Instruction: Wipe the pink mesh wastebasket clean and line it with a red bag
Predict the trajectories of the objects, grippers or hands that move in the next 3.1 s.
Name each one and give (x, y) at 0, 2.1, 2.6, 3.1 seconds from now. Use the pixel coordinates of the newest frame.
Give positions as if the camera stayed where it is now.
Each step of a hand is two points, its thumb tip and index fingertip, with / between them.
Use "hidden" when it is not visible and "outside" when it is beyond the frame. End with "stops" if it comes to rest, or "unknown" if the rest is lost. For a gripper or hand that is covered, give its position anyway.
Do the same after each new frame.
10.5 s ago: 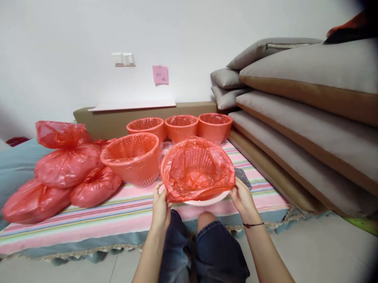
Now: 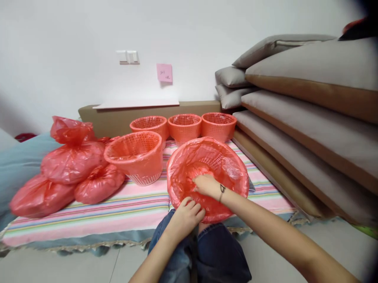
right hand: (191, 184)/(191, 180) (223, 169)/(223, 172) (222, 188)/(219, 190) (231, 208)/(232, 211)

